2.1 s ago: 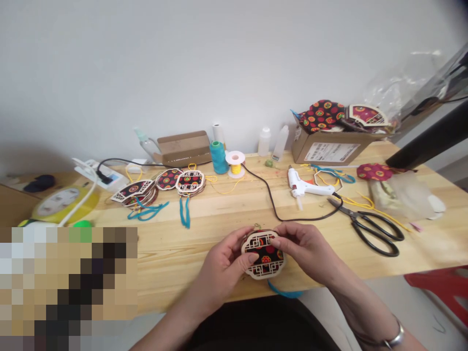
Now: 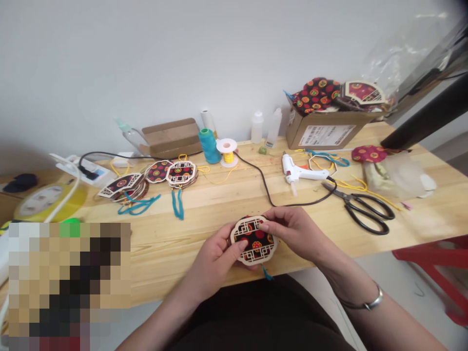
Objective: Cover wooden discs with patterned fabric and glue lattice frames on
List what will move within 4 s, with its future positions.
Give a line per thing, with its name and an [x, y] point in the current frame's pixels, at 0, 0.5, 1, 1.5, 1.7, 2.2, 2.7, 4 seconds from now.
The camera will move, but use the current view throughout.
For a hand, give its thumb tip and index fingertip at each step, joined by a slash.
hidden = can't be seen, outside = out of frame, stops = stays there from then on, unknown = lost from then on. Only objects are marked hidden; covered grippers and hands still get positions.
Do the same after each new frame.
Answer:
wooden lattice ornament with patterned fabric and teal cord: [254, 241] [244, 229] [244, 230] [245, 231] [246, 232] [247, 237] [243, 240] [236, 230]
left hand: [249, 241]/[252, 221] [242, 228]/[244, 222] [243, 229]/[246, 221] [243, 229]/[246, 219] [244, 230]/[246, 216] [242, 235]/[245, 217] [247, 233]/[246, 223] [236, 219]/[240, 214]
right hand: [258, 226]/[257, 230] [255, 220]/[262, 238] [255, 225]/[262, 239] [256, 226]/[263, 239] [258, 228]/[266, 240] [261, 238]/[268, 246] [258, 242]/[266, 252] [263, 222]/[260, 236]

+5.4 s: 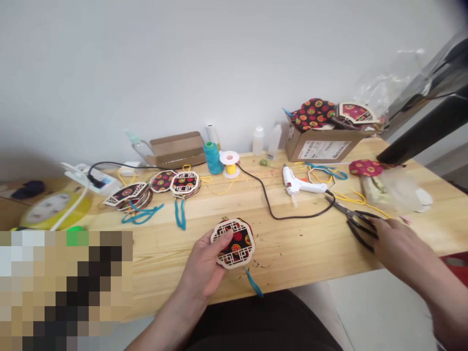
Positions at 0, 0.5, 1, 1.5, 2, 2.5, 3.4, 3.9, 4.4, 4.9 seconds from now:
wooden lattice ornament with patterned fabric and teal cord: [233, 244] [231, 243] [230, 242] [234, 244] [248, 257] [252, 251] [254, 254] [252, 252] [248, 244] [253, 245]
black-handled scissors: [360, 220] [365, 242] [284, 250] [272, 245] [271, 281] stops
left hand: [237, 232]/[235, 226] [231, 231]/[232, 225] [234, 230]/[234, 225] [213, 223]/[230, 223] [222, 223]/[251, 232] [231, 239]/[248, 243] [241, 257]/[252, 236] [237, 254]/[249, 236] [235, 246]/[247, 232] [239, 247]/[250, 234]
right hand: [376, 237]/[366, 229] [345, 253]/[350, 245] [285, 254]/[285, 242] [277, 246]/[276, 231] [257, 237]/[255, 241] [262, 233]/[259, 235] [259, 237]/[253, 236] [259, 235]/[253, 231] [254, 269]/[261, 212] [254, 268]/[252, 220]

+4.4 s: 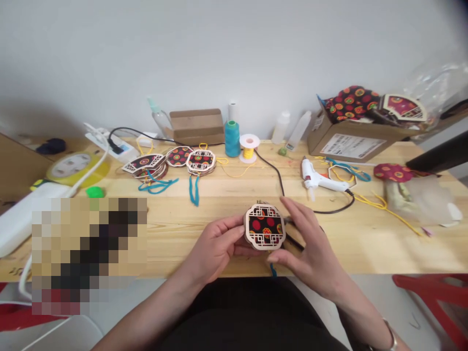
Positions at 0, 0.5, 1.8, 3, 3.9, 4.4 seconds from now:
wooden lattice ornament with patterned fabric and teal cord: [265, 227] [269, 229] [266, 227] [267, 227] [262, 235] [260, 240]
left hand: [251, 226]/[263, 216] [255, 228]/[267, 218] [262, 232]/[266, 219] [262, 235]/[265, 223] [260, 227]/[266, 218] [260, 226]/[265, 221]
right hand: [268, 251]/[281, 198] [267, 250]/[271, 204] [278, 237]/[285, 199] [276, 231]/[272, 234] [273, 238]/[270, 238] [271, 246]/[267, 246]

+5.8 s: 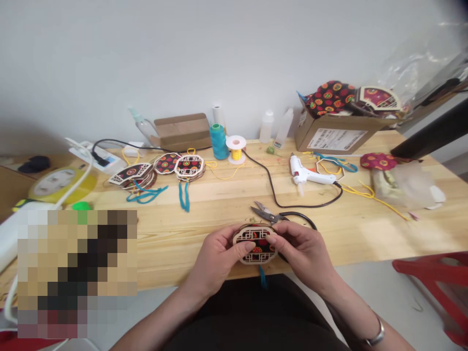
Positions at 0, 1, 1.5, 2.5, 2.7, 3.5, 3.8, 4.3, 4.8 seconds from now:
wooden lattice ornament with patterned fabric and teal cord: [255, 244] [233, 227] [231, 226] [236, 231] [236, 232] [236, 231] [236, 230] [240, 231] [238, 235]
black-handled scissors: [282, 219] [281, 229] [289, 242] [271, 248] [271, 247] [276, 241] [280, 244] [284, 244] [285, 244]
left hand: [255, 242]/[257, 226] [229, 219]/[231, 212] [227, 218]/[229, 210] [230, 222]/[235, 216] [230, 223]/[235, 216] [232, 223]/[234, 215] [231, 225]/[232, 217] [235, 226]/[237, 219] [233, 231]/[236, 222]
right hand: [269, 234]/[268, 240] [302, 241]/[287, 222] [277, 251]/[283, 241] [266, 259]/[271, 253] [266, 256]/[274, 252] [267, 253]/[282, 251] [276, 249]/[290, 255] [275, 260]/[293, 254] [274, 259]/[291, 254]

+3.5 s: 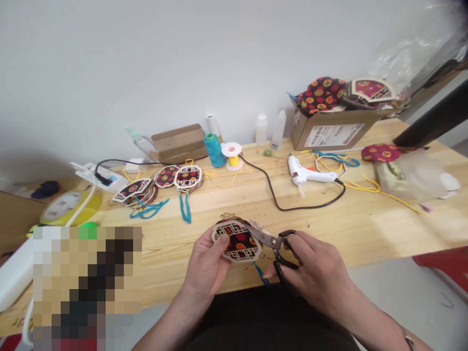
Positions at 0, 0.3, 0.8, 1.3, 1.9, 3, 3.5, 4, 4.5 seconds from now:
wooden lattice ornament with patterned fabric and teal cord: [237, 241] [236, 241] [240, 241] [239, 245] [240, 244] [244, 245] [252, 250] stops
black-handled scissors: [279, 249] [284, 250] [288, 251] [288, 251] [288, 243] [290, 240] [295, 241] [299, 242] [303, 239]
left hand: [231, 234]/[234, 225] [231, 236]/[232, 226] [235, 237]/[237, 228] [233, 242]/[236, 232] [235, 239]/[238, 231] [239, 239]/[243, 230] [252, 246]/[258, 238] [254, 247]/[260, 239] [255, 248]/[260, 242]
right hand: [270, 261]/[286, 258] [279, 256]/[294, 261] [279, 268]/[297, 261] [278, 268]/[296, 260] [285, 250]/[301, 251] [286, 246]/[305, 249] [288, 259]/[304, 244] [292, 263]/[311, 244] [298, 262]/[321, 243]

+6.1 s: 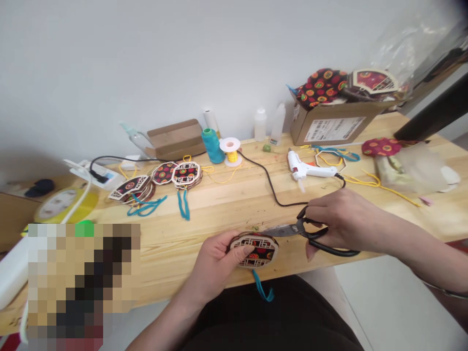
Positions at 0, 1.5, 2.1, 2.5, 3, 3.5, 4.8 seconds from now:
black-handled scissors: [304, 230] [302, 233] [302, 231] [300, 230] [298, 232] [299, 233] [295, 236]
right hand: [302, 248]/[323, 231] [300, 254]/[319, 236] [298, 243]/[319, 231] [297, 249]/[314, 230] [295, 252]/[312, 232] [297, 254]/[313, 236] [292, 258]/[311, 239]

